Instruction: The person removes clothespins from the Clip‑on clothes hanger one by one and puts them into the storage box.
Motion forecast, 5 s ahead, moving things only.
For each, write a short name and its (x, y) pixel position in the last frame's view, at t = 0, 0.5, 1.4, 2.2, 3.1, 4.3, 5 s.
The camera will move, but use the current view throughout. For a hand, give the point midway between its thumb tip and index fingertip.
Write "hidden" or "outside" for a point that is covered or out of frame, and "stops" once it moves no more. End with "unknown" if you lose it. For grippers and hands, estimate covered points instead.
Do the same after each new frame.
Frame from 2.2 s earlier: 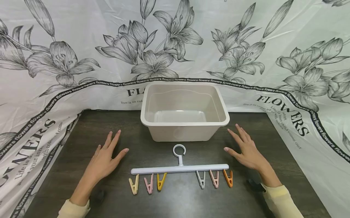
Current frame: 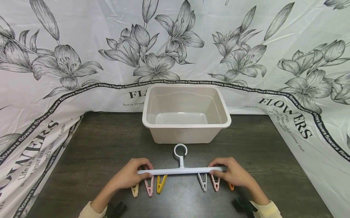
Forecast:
pale blue clip-on clothes hanger: (182, 171) (183, 168) (181, 153) (182, 141) (182, 137) (179, 132) (176, 134)
orange clothespin: (231, 187) (231, 175) (231, 154) hidden (223, 141) (233, 128) (236, 129)
pink clothespin: (215, 182) (214, 177) (213, 158) (211, 146) (210, 140) (211, 131) (208, 134)
light grey clothespin: (203, 182) (202, 177) (201, 159) (199, 147) (196, 142) (195, 135) (193, 138)
left hand: (151, 175) (151, 174) (155, 157) (159, 147) (155, 146) (153, 142) (151, 144)
right hand: (208, 172) (211, 169) (214, 154) (215, 142) (220, 132) (225, 131) (226, 132)

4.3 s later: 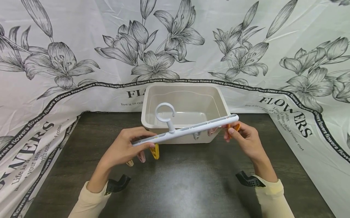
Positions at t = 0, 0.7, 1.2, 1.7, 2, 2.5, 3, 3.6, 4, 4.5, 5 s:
pale blue clip-on clothes hanger: (179, 133) (176, 135) (174, 135) (175, 135) (174, 136) (172, 135) (173, 134) (172, 138) (171, 141) (167, 141) (167, 142)
orange clothespin: (234, 128) (237, 128) (236, 129) (237, 130) (237, 129) (237, 129) (235, 129) (233, 132) (234, 137) (237, 130) (235, 126)
pink clothespin: (212, 131) (209, 135) (207, 135) (208, 135) (207, 137) (204, 136) (203, 136) (200, 138) (199, 143) (197, 144) (195, 146)
light grey clothespin: (196, 136) (194, 138) (191, 139) (192, 139) (191, 140) (189, 139) (189, 138) (187, 141) (186, 144) (184, 145) (182, 145)
left hand: (153, 143) (151, 145) (149, 145) (149, 146) (148, 146) (147, 145) (147, 142) (147, 145) (147, 147) (143, 147) (141, 148)
right hand: (226, 131) (228, 132) (226, 132) (227, 131) (227, 133) (229, 129) (226, 133) (226, 136) (227, 140) (232, 134) (231, 129)

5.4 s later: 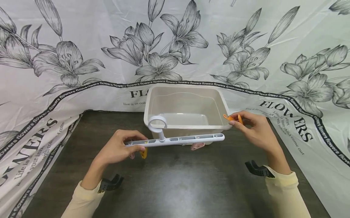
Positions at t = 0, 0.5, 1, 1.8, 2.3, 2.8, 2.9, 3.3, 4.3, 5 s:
orange clothespin: (235, 119) (229, 111) (220, 102) (184, 123) stops
right hand: (230, 122) (224, 114) (216, 106) (212, 105) (213, 113) (215, 122) (215, 124) (216, 129) (204, 144) (195, 151)

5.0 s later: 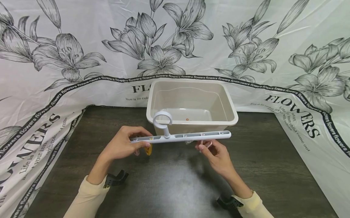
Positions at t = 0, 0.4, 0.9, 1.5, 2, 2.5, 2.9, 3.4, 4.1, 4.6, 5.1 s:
pale blue clip-on clothes hanger: (175, 137) (175, 138) (175, 138) (175, 139) (175, 139) (174, 138) (173, 136) (173, 137) (171, 135) (169, 134) (168, 134)
pink clothespin: (206, 144) (210, 144) (213, 142) (213, 142) (213, 144) (217, 142) (217, 140) (216, 142) (216, 144) (222, 140) (234, 131)
light grey clothespin: (189, 142) (189, 143) (190, 143) (191, 144) (190, 145) (189, 143) (187, 140) (187, 142) (186, 139) (183, 138) (183, 139)
left hand: (149, 143) (149, 144) (149, 145) (147, 147) (147, 148) (148, 146) (148, 143) (147, 143) (145, 142) stops
right hand: (199, 147) (202, 145) (204, 144) (204, 144) (208, 148) (210, 141) (209, 144) (208, 144) (211, 150) (217, 144) (228, 133)

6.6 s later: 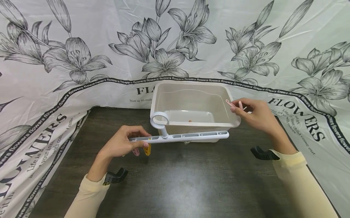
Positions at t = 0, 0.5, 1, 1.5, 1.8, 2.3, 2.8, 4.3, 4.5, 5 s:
pink clothespin: (236, 106) (230, 99) (220, 102) (198, 114) stops
light grey clothespin: (187, 142) (187, 143) (187, 142) (187, 142) (187, 142) (187, 142) (187, 141) (191, 142) (193, 142) (194, 143)
right hand: (231, 107) (224, 100) (220, 96) (220, 99) (222, 104) (221, 110) (222, 120) (201, 142) (198, 142) (189, 140)

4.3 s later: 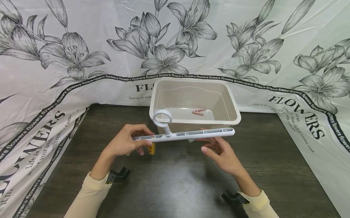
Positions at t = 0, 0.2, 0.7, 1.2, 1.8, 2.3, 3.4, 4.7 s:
light grey clothespin: (191, 140) (192, 141) (194, 141) (196, 142) (200, 143) (201, 143) (202, 144) (208, 137)
right hand: (201, 140) (198, 140) (188, 138) (188, 144) (191, 146) (192, 147) (192, 147) (200, 139)

